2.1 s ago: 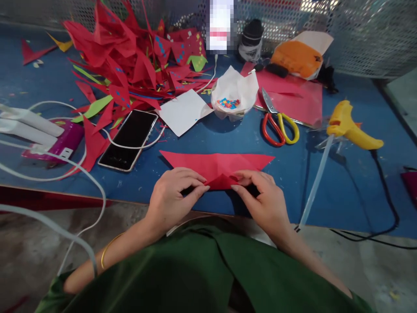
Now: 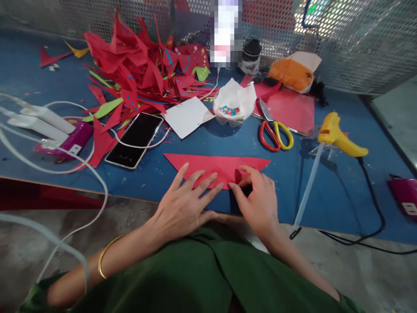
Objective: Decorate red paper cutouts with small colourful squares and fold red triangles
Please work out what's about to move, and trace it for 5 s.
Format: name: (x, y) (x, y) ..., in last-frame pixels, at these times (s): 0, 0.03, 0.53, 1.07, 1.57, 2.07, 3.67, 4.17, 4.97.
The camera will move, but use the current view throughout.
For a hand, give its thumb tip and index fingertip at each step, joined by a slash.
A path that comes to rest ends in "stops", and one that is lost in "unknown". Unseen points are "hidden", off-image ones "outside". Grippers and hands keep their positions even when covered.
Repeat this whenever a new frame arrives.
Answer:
folded red paper triangle: (218, 169) (218, 169) (217, 170) (217, 171) (216, 169) (229, 125) (219, 124) (217, 119) (223, 128)
left hand: (219, 212)/(223, 185) (219, 213)/(223, 186) (217, 216)/(220, 184) (197, 212)/(204, 188) (210, 181)/(199, 186) (232, 111)/(221, 126) (225, 123)/(221, 124) (222, 117)/(216, 120) (227, 137)/(223, 135)
right hand: (233, 181)/(238, 169) (235, 181)/(239, 169) (222, 211)/(221, 185) (228, 211)/(228, 186) (223, 192)/(219, 187) (271, 136)/(251, 123) (250, 84)/(239, 103) (218, 140)/(221, 136) (250, 117)/(251, 118)

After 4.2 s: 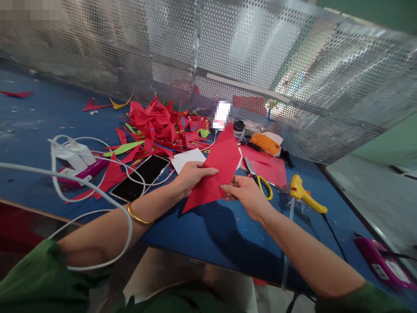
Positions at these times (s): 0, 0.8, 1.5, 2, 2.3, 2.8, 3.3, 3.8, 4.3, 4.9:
folded red paper triangle: (217, 171) (221, 178) (217, 173) (212, 168) (210, 165) (214, 173) stops
scissors with red and yellow handles: (257, 179) (257, 179) (256, 179) (264, 190) (264, 196) (256, 205) (252, 206) (251, 206) stops
left hand: (221, 171)/(215, 172) (224, 186)/(220, 183) (220, 180)/(217, 176) (216, 174)/(213, 170) (214, 170)/(211, 167) (218, 179)/(216, 176) stops
right hand: (217, 187)/(219, 184) (240, 174)/(241, 174) (253, 183)/(257, 172) (258, 202)/(253, 186) (280, 210)/(256, 193) (274, 220)/(244, 204) (265, 219)/(240, 204) (264, 219)/(240, 203) (254, 216)/(237, 209) (248, 217)/(236, 209)

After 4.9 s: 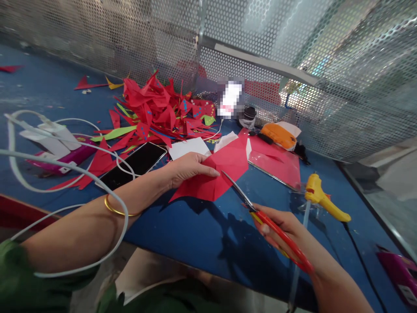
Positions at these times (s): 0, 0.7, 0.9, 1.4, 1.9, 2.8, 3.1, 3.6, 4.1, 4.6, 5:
folded red paper triangle: (217, 170) (217, 170) (216, 176) (216, 177) (215, 178) (210, 172) (212, 179) (206, 219) (200, 219) (204, 218) (205, 213)
scissors with red and yellow handles: (258, 215) (258, 217) (257, 217) (256, 217) (256, 218) (293, 209) (268, 171) (271, 175) stops
left hand: (223, 177)/(218, 173) (221, 178)/(222, 172) (222, 179)/(221, 174) (221, 181)/(224, 172) (222, 176)/(223, 171) (219, 168)/(218, 163) (223, 176)/(222, 172) (215, 215)/(216, 207) (205, 218)/(202, 218) stops
right hand: (255, 224)/(239, 210) (262, 238)/(243, 210) (259, 235)/(241, 212) (252, 227)/(242, 223) (253, 224)/(240, 220) (286, 216)/(277, 193) (268, 174)/(275, 167) (253, 214)/(251, 193) (222, 224)/(215, 220) (222, 220)/(218, 218) (222, 216)/(222, 216)

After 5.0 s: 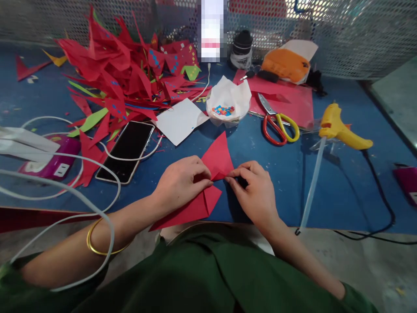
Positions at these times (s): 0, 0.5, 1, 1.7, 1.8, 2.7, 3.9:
left hand: (209, 181)/(210, 181) (209, 174)/(209, 179) (208, 173)/(208, 178) (212, 179)/(219, 178) (211, 181)/(217, 178) (205, 193)/(216, 179) (203, 196)/(214, 181)
right hand: (228, 176)/(227, 176) (238, 178)/(235, 174) (230, 172)/(229, 174) (233, 172)/(232, 175) (242, 172)/(238, 169) (220, 205)/(215, 178) (208, 201)/(210, 173)

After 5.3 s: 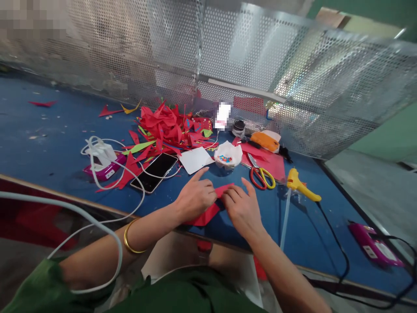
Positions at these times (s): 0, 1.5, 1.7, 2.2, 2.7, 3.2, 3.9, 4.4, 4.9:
folded red paper triangle: (216, 200) (232, 195) (228, 194) (226, 193) stops
right hand: (223, 196)/(221, 199) (242, 200)/(237, 200) (229, 196)/(227, 197) (228, 195)/(226, 195) (227, 194)/(226, 196) (231, 188)/(229, 191) (228, 192)/(227, 195) stops

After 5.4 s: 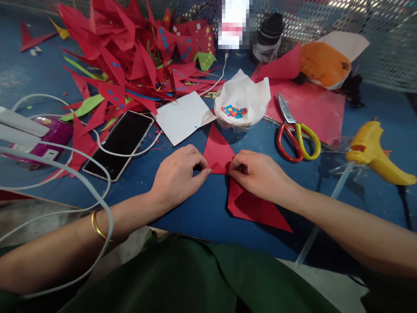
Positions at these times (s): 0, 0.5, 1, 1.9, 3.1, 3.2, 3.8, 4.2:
folded red paper triangle: (229, 173) (229, 173) (230, 171) (230, 171) (237, 179) (239, 180) (228, 187) (231, 186)
left hand: (208, 168)/(205, 171) (216, 180)/(222, 175) (215, 192)/(226, 175) (209, 192)/(218, 175) (227, 173)/(221, 175) (231, 173)/(231, 171) (227, 182)/(225, 181) (225, 187)/(227, 190)
right hand: (233, 170)/(232, 174) (232, 171)/(234, 174) (250, 186)/(231, 170) (248, 195)/(229, 175) (246, 204)/(252, 195) (234, 200)/(246, 196) (237, 201)/(237, 203) (240, 199)/(240, 195)

